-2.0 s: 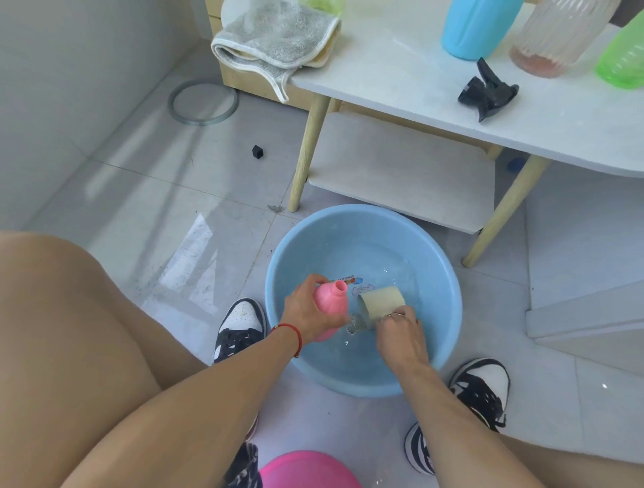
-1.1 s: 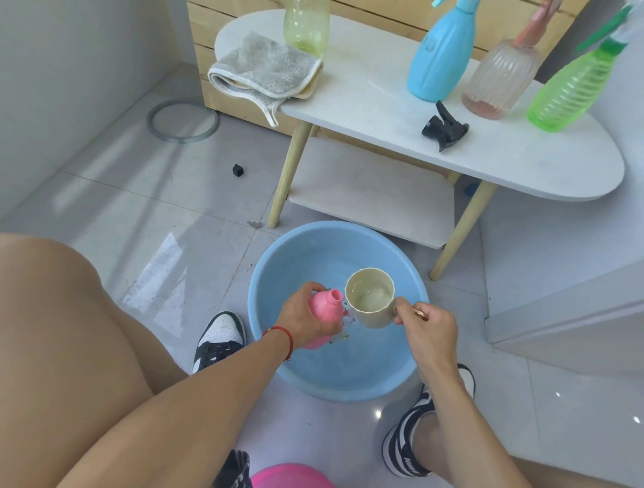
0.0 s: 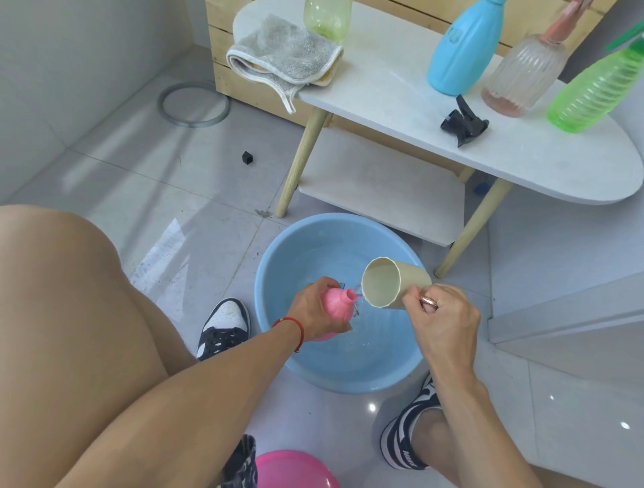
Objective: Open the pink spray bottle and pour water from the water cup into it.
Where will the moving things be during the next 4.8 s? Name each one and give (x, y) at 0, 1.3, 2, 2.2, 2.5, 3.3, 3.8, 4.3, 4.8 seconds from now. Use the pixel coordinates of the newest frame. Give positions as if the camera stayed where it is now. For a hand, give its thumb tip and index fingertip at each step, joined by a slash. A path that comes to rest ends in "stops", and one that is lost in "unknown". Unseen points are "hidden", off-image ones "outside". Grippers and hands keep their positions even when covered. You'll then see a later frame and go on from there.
pink spray bottle body: (335, 308) (339, 314) (339, 319) (337, 319) (330, 314) (319, 306) (330, 307) (333, 309) (333, 312)
cream cup with metal ring handle: (394, 283) (404, 282) (389, 285) (385, 282) (388, 303) (358, 297) (385, 282) stops
left hand: (352, 320)/(340, 290) (357, 329)/(345, 295) (354, 335)/(342, 300) (353, 334)/(341, 300) (352, 322)/(333, 294) (336, 314)/(322, 286) (349, 316)/(337, 287) (351, 322)/(337, 291) (352, 324)/(337, 292)
right hand: (414, 293)/(434, 319) (423, 289)/(426, 315) (405, 295)/(408, 317) (401, 292)/(405, 314) (399, 298)/(407, 324) (378, 311)/(371, 317) (410, 289)/(407, 308) (410, 293)/(420, 316) (410, 298)/(423, 321)

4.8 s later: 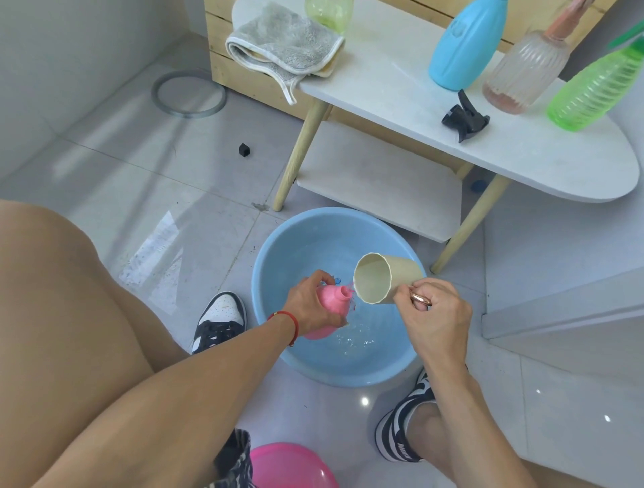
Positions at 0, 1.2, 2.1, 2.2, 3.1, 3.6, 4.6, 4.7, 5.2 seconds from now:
cream cup with metal ring handle: (387, 279) (392, 274) (391, 293) (388, 298) (380, 284) (387, 275) (392, 277) stops
right hand: (409, 293)/(421, 316) (409, 283)/(414, 306) (393, 308)/(391, 325) (389, 330)/(382, 335) (407, 291)/(402, 311) (410, 287)/(424, 312) (410, 290)/(421, 314) (410, 291)/(420, 314) (409, 288)/(416, 310)

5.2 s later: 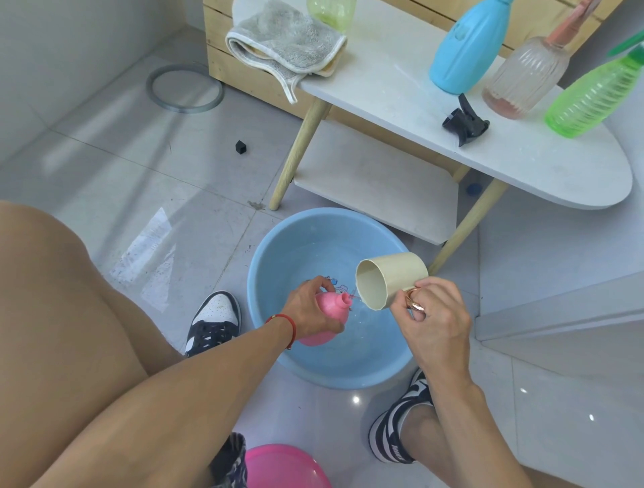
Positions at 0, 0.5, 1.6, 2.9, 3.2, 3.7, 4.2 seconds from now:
pink spray bottle body: (330, 313) (331, 314) (313, 306) (327, 308) (327, 309) (326, 309) (322, 311)
cream cup with metal ring handle: (390, 280) (388, 277) (352, 316) (382, 271) (382, 271) (381, 271) (389, 268)
left hand: (345, 322)/(335, 292) (345, 324)/(335, 294) (328, 311)/(317, 285) (348, 316)/(337, 288) (346, 317)/(336, 288) stops
right hand: (406, 292)/(413, 314) (404, 289)/(411, 313) (358, 326)/(370, 348) (398, 291)/(399, 304) (399, 289)/(401, 304) (399, 288)/(402, 307) (392, 290)/(396, 304)

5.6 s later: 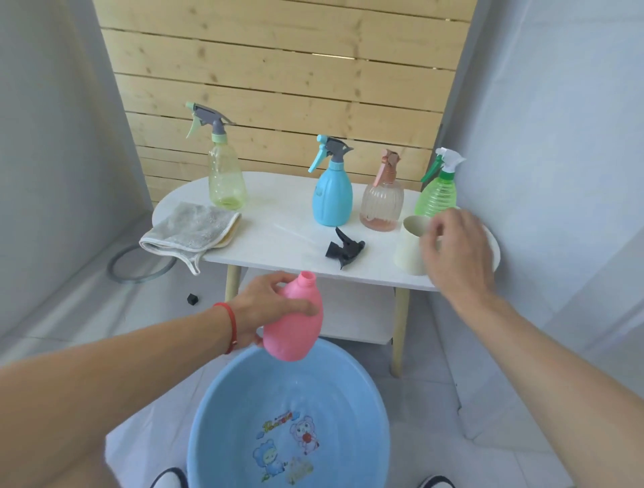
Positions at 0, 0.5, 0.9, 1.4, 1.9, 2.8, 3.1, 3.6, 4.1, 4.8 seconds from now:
pink spray bottle body: (294, 320) (274, 288) (250, 297) (255, 309) (261, 311) (259, 329) (257, 315) (265, 296) (265, 293) (276, 285)
black trigger spray head: (345, 249) (342, 262) (358, 235) (322, 250) (297, 267) (288, 273) (303, 261) (307, 243) (305, 232) (306, 218)
left hand: (319, 308)/(308, 284) (299, 273)/(289, 255) (274, 286)/(268, 265) (284, 302)/(279, 276) (288, 301)/(281, 275) (280, 330)/(297, 299) (285, 312)/(294, 286) (297, 292)/(291, 270) (297, 288)/(292, 266) (300, 296)/(294, 254)
right hand: (435, 230)/(435, 231) (337, 272)/(336, 251) (348, 227)/(337, 230) (310, 248)/(307, 238) (282, 259)/(278, 249) (267, 274)/(320, 286) (292, 246)/(314, 287) (300, 225)/(317, 262) (286, 263)/(306, 268) (291, 242)/(309, 254)

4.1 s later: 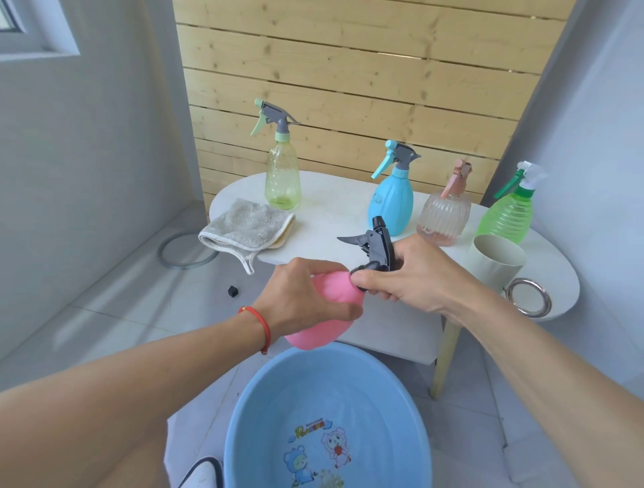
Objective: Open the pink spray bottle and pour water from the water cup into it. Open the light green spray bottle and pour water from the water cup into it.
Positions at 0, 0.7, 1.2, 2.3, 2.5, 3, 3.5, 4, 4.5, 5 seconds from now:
pink spray bottle body: (327, 308) (339, 300) (337, 201) (331, 196) stops
black trigger spray head: (375, 247) (377, 232) (330, 132) (330, 145) stops
light green translucent bottle body: (283, 176) (283, 176) (283, 176) (287, 176) (281, 173) (328, 232) (325, 274) (325, 283) (281, 279) (255, 293)
grey and light green spray head: (276, 118) (276, 118) (276, 118) (276, 118) (273, 113) (388, 224) (392, 277) (391, 276) (426, 254) (408, 279)
left hand: (361, 306)/(355, 281) (365, 316)/(357, 267) (363, 189)/(328, 162) (296, 165)/(258, 147) (292, 162)/(264, 145) (332, 250)/(340, 204) (331, 286)/(341, 246) (333, 305)/(336, 258) (294, 297)/(292, 238) (280, 290)/(266, 241)
right hand: (352, 279)/(371, 286) (359, 256)/(376, 270) (396, 245)/(388, 242) (389, 264)/(379, 255) (391, 264)/(382, 256) (400, 209)/(365, 248) (364, 284)/(371, 263) (364, 255)/(375, 275) (405, 248)/(407, 245) (399, 254)/(409, 247)

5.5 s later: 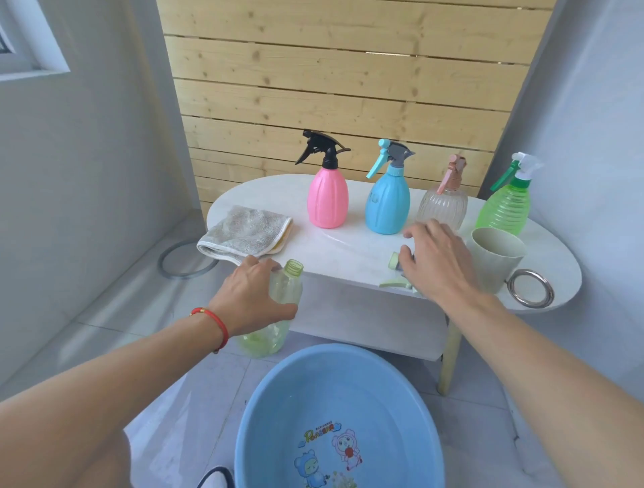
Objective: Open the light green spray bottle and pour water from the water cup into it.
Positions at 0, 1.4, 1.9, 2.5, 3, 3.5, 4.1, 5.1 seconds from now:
cream cup with metal ring handle: (493, 259) (372, 435) (351, 451) (350, 446) (357, 444) (362, 444) (367, 438) (358, 428)
light green translucent bottle body: (273, 311) (302, 441) (289, 455) (294, 471) (319, 485) (321, 487) (324, 484) outside
left hand: (296, 305)/(280, 264) (314, 434)/(294, 403) (300, 449)/(281, 417) (306, 484)/(298, 437) outside/(321, 443) outside/(320, 446) outside/(322, 445) outside/(327, 448)
right hand: (408, 246)/(413, 237) (389, 433)/(390, 453) (365, 477)/outside (377, 458)/outside (383, 457)/outside (385, 461)/outside (390, 453)/(402, 487) (378, 452)/(386, 474)

